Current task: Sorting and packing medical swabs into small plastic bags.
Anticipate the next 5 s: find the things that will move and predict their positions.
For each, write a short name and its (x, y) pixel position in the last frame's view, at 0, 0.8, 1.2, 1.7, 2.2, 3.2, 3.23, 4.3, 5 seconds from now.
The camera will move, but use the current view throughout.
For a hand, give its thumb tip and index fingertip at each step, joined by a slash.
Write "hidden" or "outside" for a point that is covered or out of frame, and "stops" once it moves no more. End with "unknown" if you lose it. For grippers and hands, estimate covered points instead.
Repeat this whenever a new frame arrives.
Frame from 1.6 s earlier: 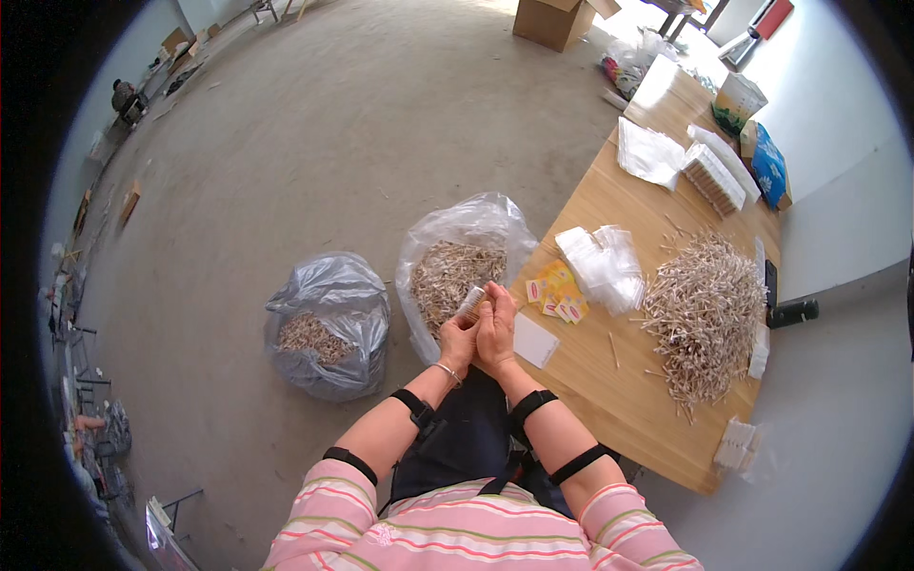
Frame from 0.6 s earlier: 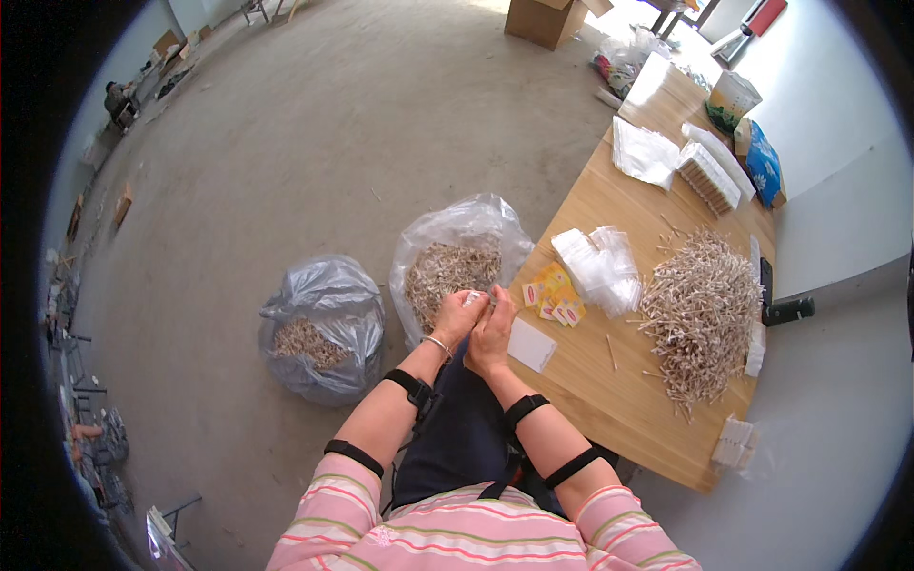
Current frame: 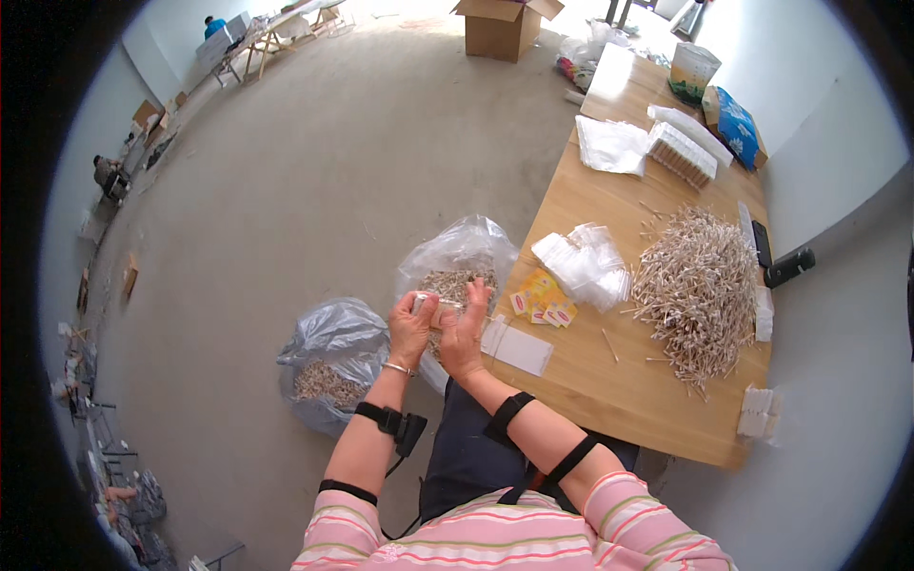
small plastic bag filled with swabs: (438, 308) (571, 398) (571, 421) (575, 410) (583, 410) stops
left hand: (437, 296)/(437, 301) (577, 420)/(579, 412) (582, 435)/(588, 428) (588, 424)/(595, 419) (593, 426)/(600, 417) (596, 423)/(601, 414) (596, 423)/(600, 414) (598, 422)/(600, 415) (593, 419)/(594, 410)
right hand: (450, 310)/(469, 285) (577, 389)/(580, 381) (574, 422)/(570, 399) (593, 417)/(595, 406) (598, 421)/(602, 416) (599, 416)/(605, 417) (599, 416)/(606, 415) (603, 424)/(607, 414) (603, 423)/(610, 413)

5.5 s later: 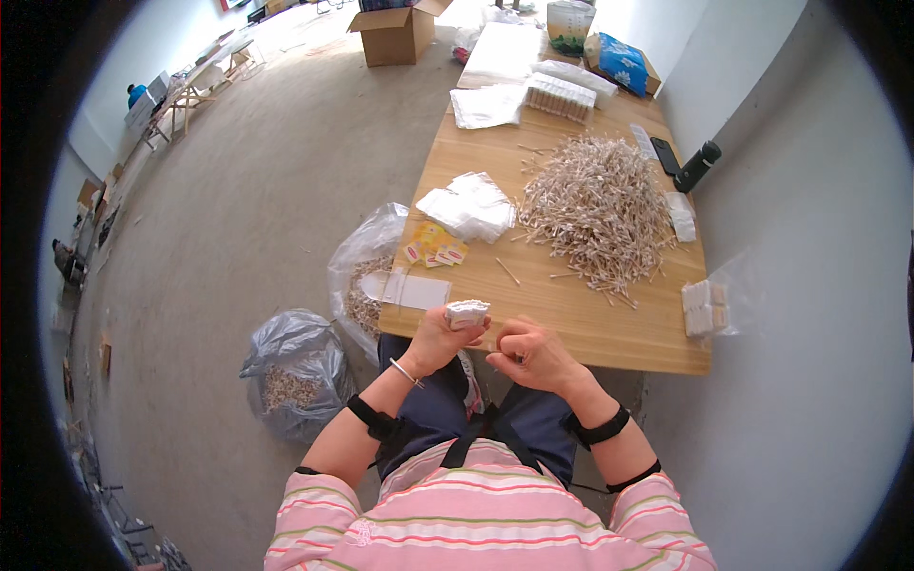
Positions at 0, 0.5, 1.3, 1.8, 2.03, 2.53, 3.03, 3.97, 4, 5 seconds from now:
small plastic bag filled with swabs: (467, 314) (475, 322) (476, 319) (482, 339) (481, 347) (484, 350) (487, 341) (484, 335) (483, 334) (483, 319)
left hand: (484, 327)/(487, 316) (496, 335)/(503, 324) (496, 333)/(497, 324) (482, 337)/(485, 310) (485, 343)/(491, 316) (479, 343)/(494, 317) (496, 355)/(500, 337) (490, 360)/(495, 349) (490, 359)/(495, 347) (489, 324)/(491, 313)
right hand: (495, 362)/(496, 352) (500, 329)/(493, 319) (496, 329)/(498, 319) (505, 331)/(496, 328) (503, 342)/(495, 337) (505, 348)/(499, 343) (514, 332)/(515, 329) (509, 324)/(509, 316) (507, 328)/(507, 319) (495, 320)/(497, 319)

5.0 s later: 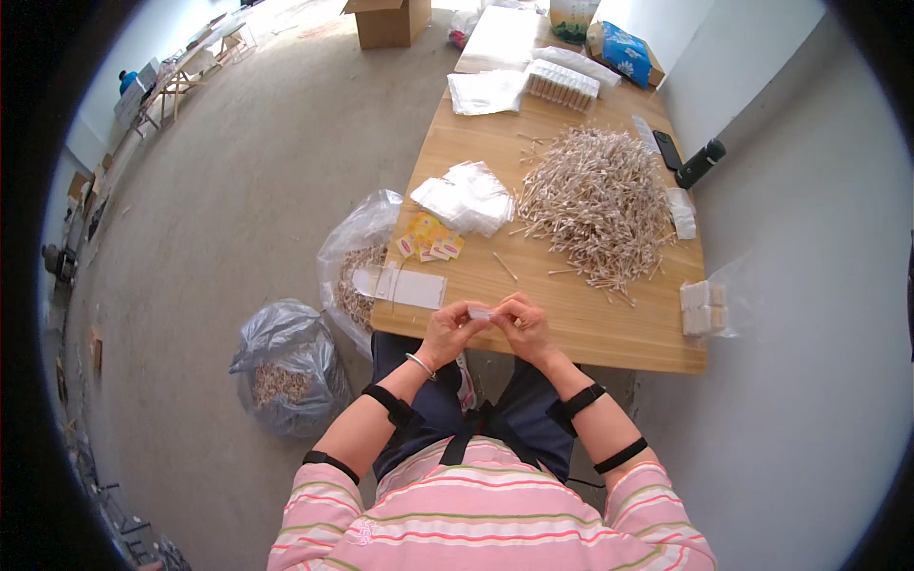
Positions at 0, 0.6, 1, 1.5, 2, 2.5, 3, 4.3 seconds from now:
left hand: (487, 322)/(489, 310) (477, 319)/(481, 321) (478, 322)/(482, 325) (475, 323)/(474, 317) (471, 323)/(471, 322) (473, 323)/(474, 317) (478, 330)/(480, 327) (486, 328)/(486, 311)

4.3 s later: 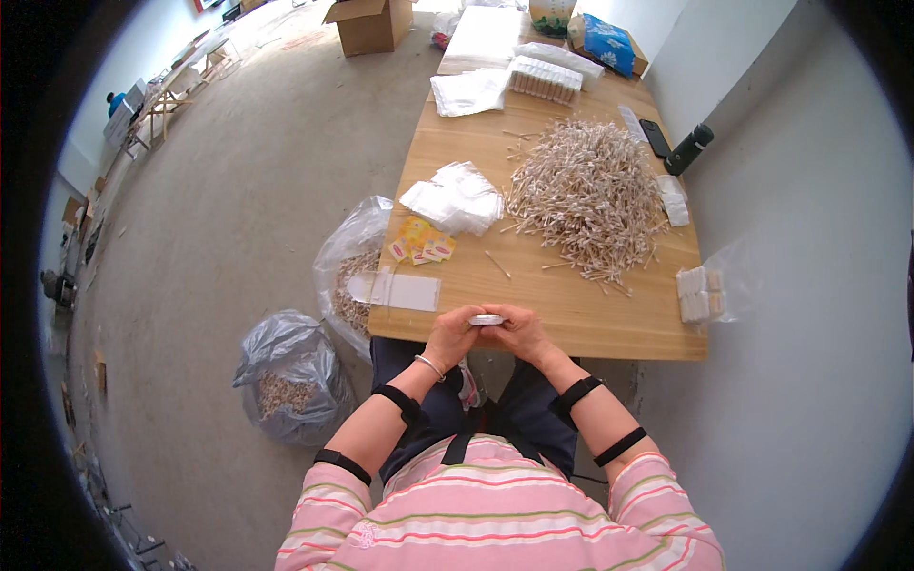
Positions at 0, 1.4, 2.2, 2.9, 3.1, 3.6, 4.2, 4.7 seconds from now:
small plastic bag filled with swabs: (487, 323) (488, 319) (631, 302) (674, 320) stops
small empty clear plastic bag: hidden hidden hidden hidden (475, 198) (482, 205) (449, 270) (438, 296)
left hand: (483, 327)/(482, 310) (477, 316)/(477, 311) (459, 319)/(455, 319) (459, 320)/(455, 319) (463, 323)/(460, 322) (467, 325)/(464, 325) (457, 289)/(453, 282) (435, 302)/(440, 301)
right hand: (484, 332)/(482, 308) (493, 319)/(494, 318) (637, 311)/(636, 313) (511, 228)/(509, 217) (493, 201)/(488, 185) (499, 201)/(496, 197) (458, 270)/(459, 275) (439, 291)/(442, 299)

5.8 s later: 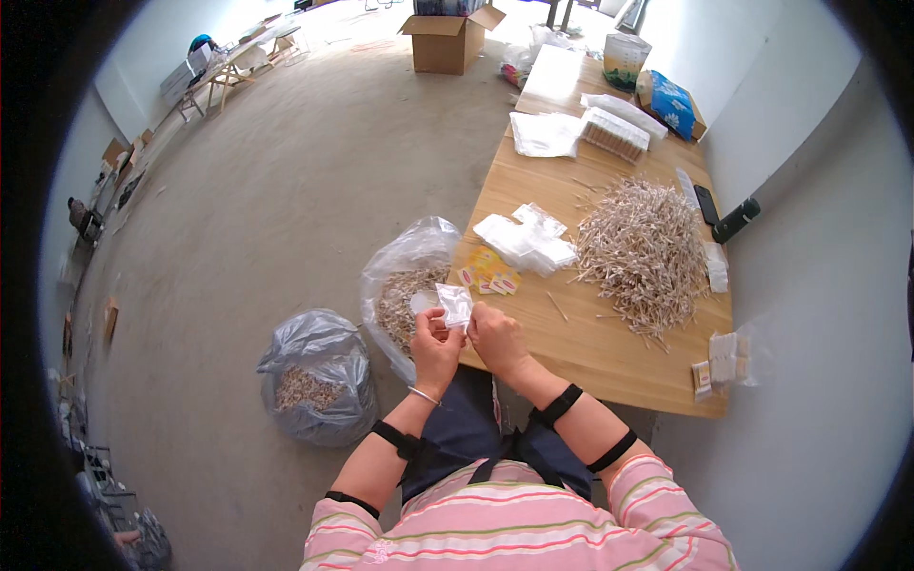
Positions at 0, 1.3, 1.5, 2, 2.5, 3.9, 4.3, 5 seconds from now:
small empty clear plastic bag: (454, 305) (389, 288) (390, 286) (403, 295) (411, 302) stops
left hand: (459, 323)/(446, 315) (392, 304)/(398, 309) (389, 297)/(394, 302) (413, 312)/(413, 315) (414, 317)/(422, 322) (430, 320)/(430, 325) (431, 318)/(433, 325) (436, 320)/(413, 300)
right hand: (472, 320)/(480, 318) (408, 293)/(414, 292) (411, 286)/(414, 285) (434, 297)/(433, 292) (432, 293)/(434, 293) (435, 291)/(436, 293) (435, 293)/(437, 295) (488, 311)/(482, 297)

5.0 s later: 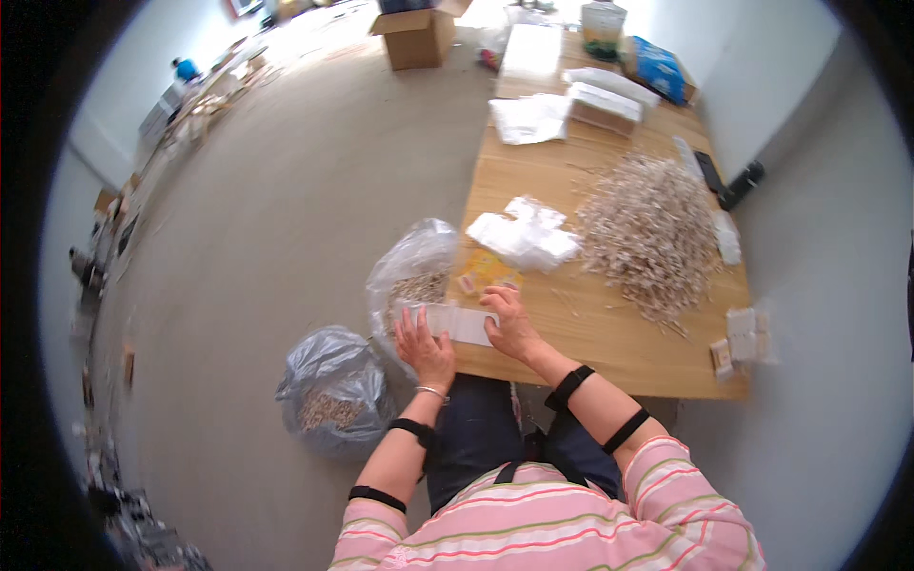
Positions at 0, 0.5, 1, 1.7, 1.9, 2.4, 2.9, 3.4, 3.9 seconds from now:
small bunch of cotton swabs: hidden (652, 313) (584, 306) (559, 325) (545, 338) (551, 326) (562, 327) stops
left hand: (439, 333)/(412, 317) (514, 347)/(521, 315) (543, 330)/(549, 312) (544, 336)/(546, 327) (543, 335)/(545, 330) (543, 345)/(549, 337) (556, 340)/(556, 316) (548, 335)/(551, 329) (552, 337)/(553, 310)
right hand: (490, 318)/(482, 305) (643, 321)/(665, 309) (588, 312)/(594, 291) (560, 322)/(581, 301) (590, 317)/(601, 306) (566, 336)/(566, 326) (576, 340)/(574, 330) (607, 321)/(608, 316) (581, 332)/(579, 318)

